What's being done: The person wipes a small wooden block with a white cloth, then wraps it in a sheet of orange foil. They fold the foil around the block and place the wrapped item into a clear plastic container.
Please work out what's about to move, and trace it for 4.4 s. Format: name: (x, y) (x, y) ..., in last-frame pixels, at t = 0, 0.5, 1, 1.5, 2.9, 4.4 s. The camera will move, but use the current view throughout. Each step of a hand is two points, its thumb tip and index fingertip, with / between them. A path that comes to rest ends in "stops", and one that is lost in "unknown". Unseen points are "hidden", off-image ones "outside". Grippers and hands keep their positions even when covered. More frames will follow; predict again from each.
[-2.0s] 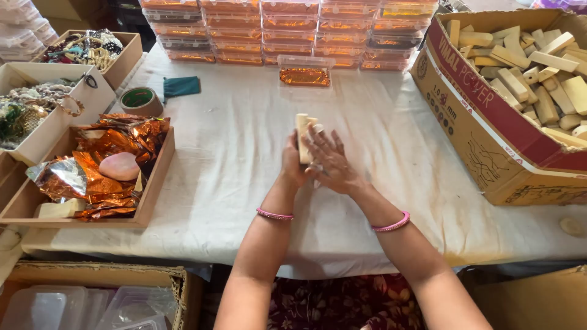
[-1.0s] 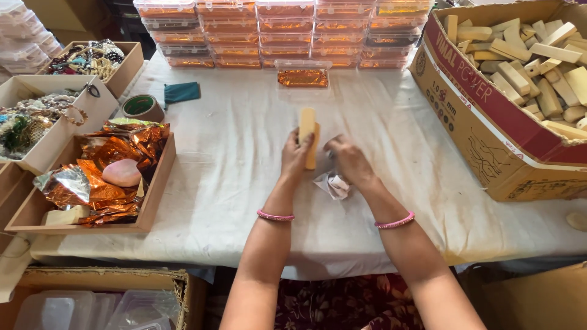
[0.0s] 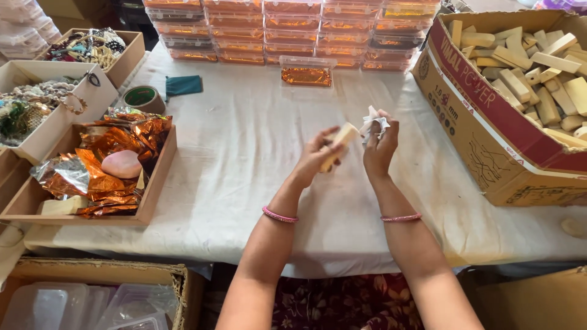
pale wooden block: (339, 145) (334, 158) (327, 168) (321, 166) hidden hidden
white cloth: (372, 124) (349, 139) (342, 133) (331, 131) (343, 132) (336, 138)
left hand: (340, 144)/(338, 129) (340, 149)/(347, 152) (324, 142)/(339, 142) (323, 146)/(331, 135) (323, 141)/(332, 150) (338, 154)/(331, 123)
right hand: (375, 123)/(379, 113) (343, 138)/(345, 131) (325, 157)/(326, 140) (316, 154)/(312, 140) (328, 146)/(325, 135) (340, 133)/(338, 121)

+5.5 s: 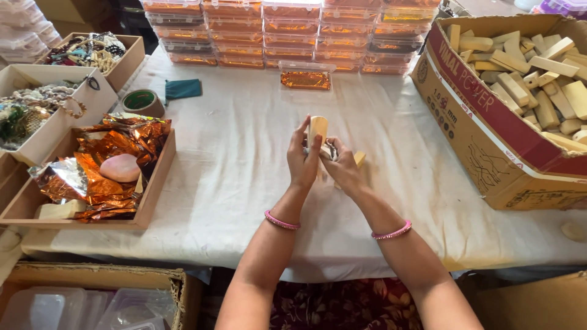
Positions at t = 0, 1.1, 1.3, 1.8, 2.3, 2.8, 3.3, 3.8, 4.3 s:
pale wooden block: (317, 134) (323, 143) (321, 144) (318, 133) (318, 136) (319, 148) (320, 149) (313, 150) (313, 147)
pale wooden block: (356, 162) (356, 162) (356, 162) (356, 162) (356, 162) (356, 162) (356, 162) (326, 142) (322, 144)
white cloth: (328, 150) (329, 138) (327, 140) (318, 147) (327, 145) (338, 137) (368, 135) (345, 136) (334, 138)
left hand: (320, 135)/(307, 116) (324, 139)/(315, 123) (318, 135)/(313, 124) (303, 131)/(309, 122) (303, 132)/(320, 122) (311, 138)/(319, 128) (312, 141)/(321, 129) (306, 138)/(319, 131) (303, 138)/(312, 124)
right hand: (321, 146)/(322, 143) (334, 139)/(343, 122) (319, 150)/(335, 121) (319, 157)/(314, 132) (324, 154)/(329, 129) (337, 141)/(339, 126) (361, 136)/(377, 120) (335, 142)/(337, 131) (325, 148)/(334, 121)

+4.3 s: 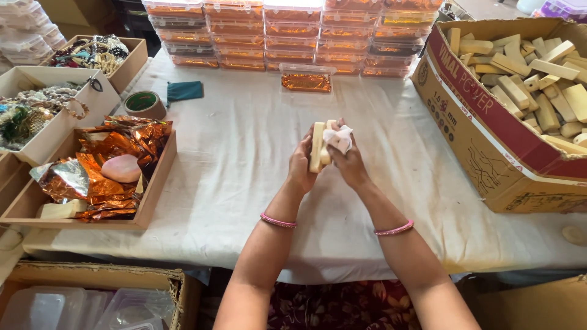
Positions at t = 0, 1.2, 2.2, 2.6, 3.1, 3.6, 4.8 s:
pale wooden block: (316, 147) (322, 158) (310, 135) (344, 152) (342, 149) (340, 146) (319, 153)
pale wooden block: (328, 143) (325, 166) (317, 135) (345, 158) (348, 154) (350, 151) (321, 158)
white cloth: (338, 138) (338, 158) (309, 147) (366, 137) (329, 155) (326, 153) (333, 148)
left hand: (307, 138)/(317, 124) (329, 174)/(310, 129) (303, 142)/(315, 136) (340, 167)/(343, 138) (331, 173)/(315, 123) (320, 161)/(308, 120) (326, 169)/(302, 119)
right hand: (329, 148)/(339, 122) (335, 152)/(337, 139) (305, 172)/(299, 151) (370, 130)/(379, 121) (323, 157)/(321, 146) (321, 161)/(314, 146) (331, 155)/(324, 145)

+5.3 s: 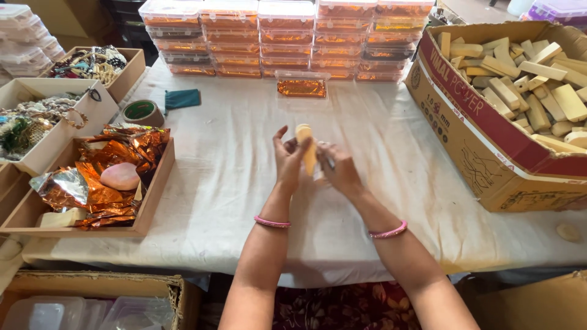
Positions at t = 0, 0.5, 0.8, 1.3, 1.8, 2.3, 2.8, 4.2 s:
pale wooden block: (304, 147) (325, 157) (307, 131) (324, 163) (335, 164) (315, 150) (325, 160) (323, 154)
pale wooden block: (310, 154) (332, 160) (314, 131) (328, 169) (339, 173) (323, 152) (331, 167) (328, 159)
white cloth: (327, 163) (338, 141) (312, 144) (342, 128) (343, 129) (325, 138) (344, 148) (325, 116)
left hand: (307, 139)/(287, 126) (324, 145)/(331, 139) (300, 139)/(307, 131) (321, 145)/(327, 137) (336, 151)/(340, 137) (326, 161)/(305, 125) (332, 180)/(312, 127) (318, 143)/(331, 139)
right hand: (319, 155)/(319, 145) (348, 133)/(339, 134) (306, 168)/(298, 153) (331, 150)/(330, 131) (347, 138)/(351, 122) (326, 166)/(327, 138) (337, 151)/(344, 153) (336, 145)/(343, 121)

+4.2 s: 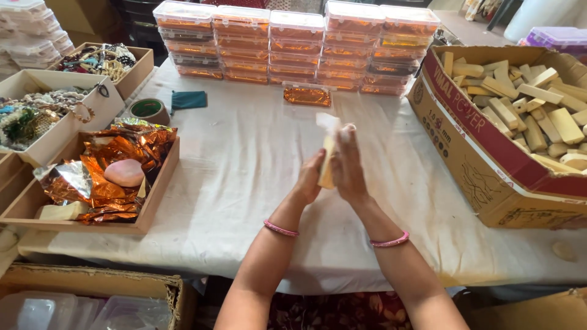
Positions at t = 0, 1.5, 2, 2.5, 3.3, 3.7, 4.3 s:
pale wooden block: (326, 161) hidden (296, 149) (323, 173) (317, 168) (298, 155) (319, 166)
pale wooden block: (331, 167) hidden (304, 151) (328, 176) (322, 170) (307, 156) (326, 167)
white cloth: (330, 125) (346, 145) (317, 162) (344, 137) (318, 146) (341, 155) (342, 142)
left hand: (322, 150)/(334, 148) (338, 165)/(339, 151) (289, 143)/(293, 136) (316, 148)/(331, 146) (317, 153)/(327, 149) (290, 147)/(295, 137) (317, 155)/(322, 148)
right hand: (340, 153)/(348, 130) (345, 151)/(345, 139) (319, 166)/(317, 151) (333, 156)/(337, 136) (321, 171)/(321, 148) (345, 148)/(348, 152) (353, 153)/(357, 132)

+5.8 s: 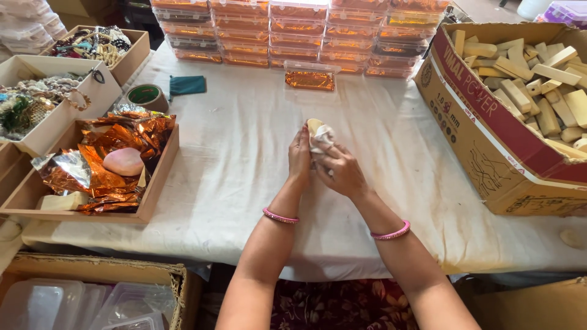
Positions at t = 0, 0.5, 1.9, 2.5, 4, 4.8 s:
pale wooden block: (313, 131) (317, 129) (317, 131) (320, 163) hidden (334, 168)
white cloth: (322, 139) (329, 136) (328, 131) (333, 128) (342, 138) (349, 131)
left hand: (304, 128)/(314, 121) (312, 132)/(313, 121) (312, 132)/(317, 124) (320, 134)/(327, 134) (333, 168)/(327, 124) (340, 146)/(347, 139)
right hand: (318, 164)/(313, 154) (319, 159)/(316, 148) (319, 160)/(314, 148) (327, 151)/(326, 143) (336, 147)/(336, 134) (351, 130)/(353, 118)

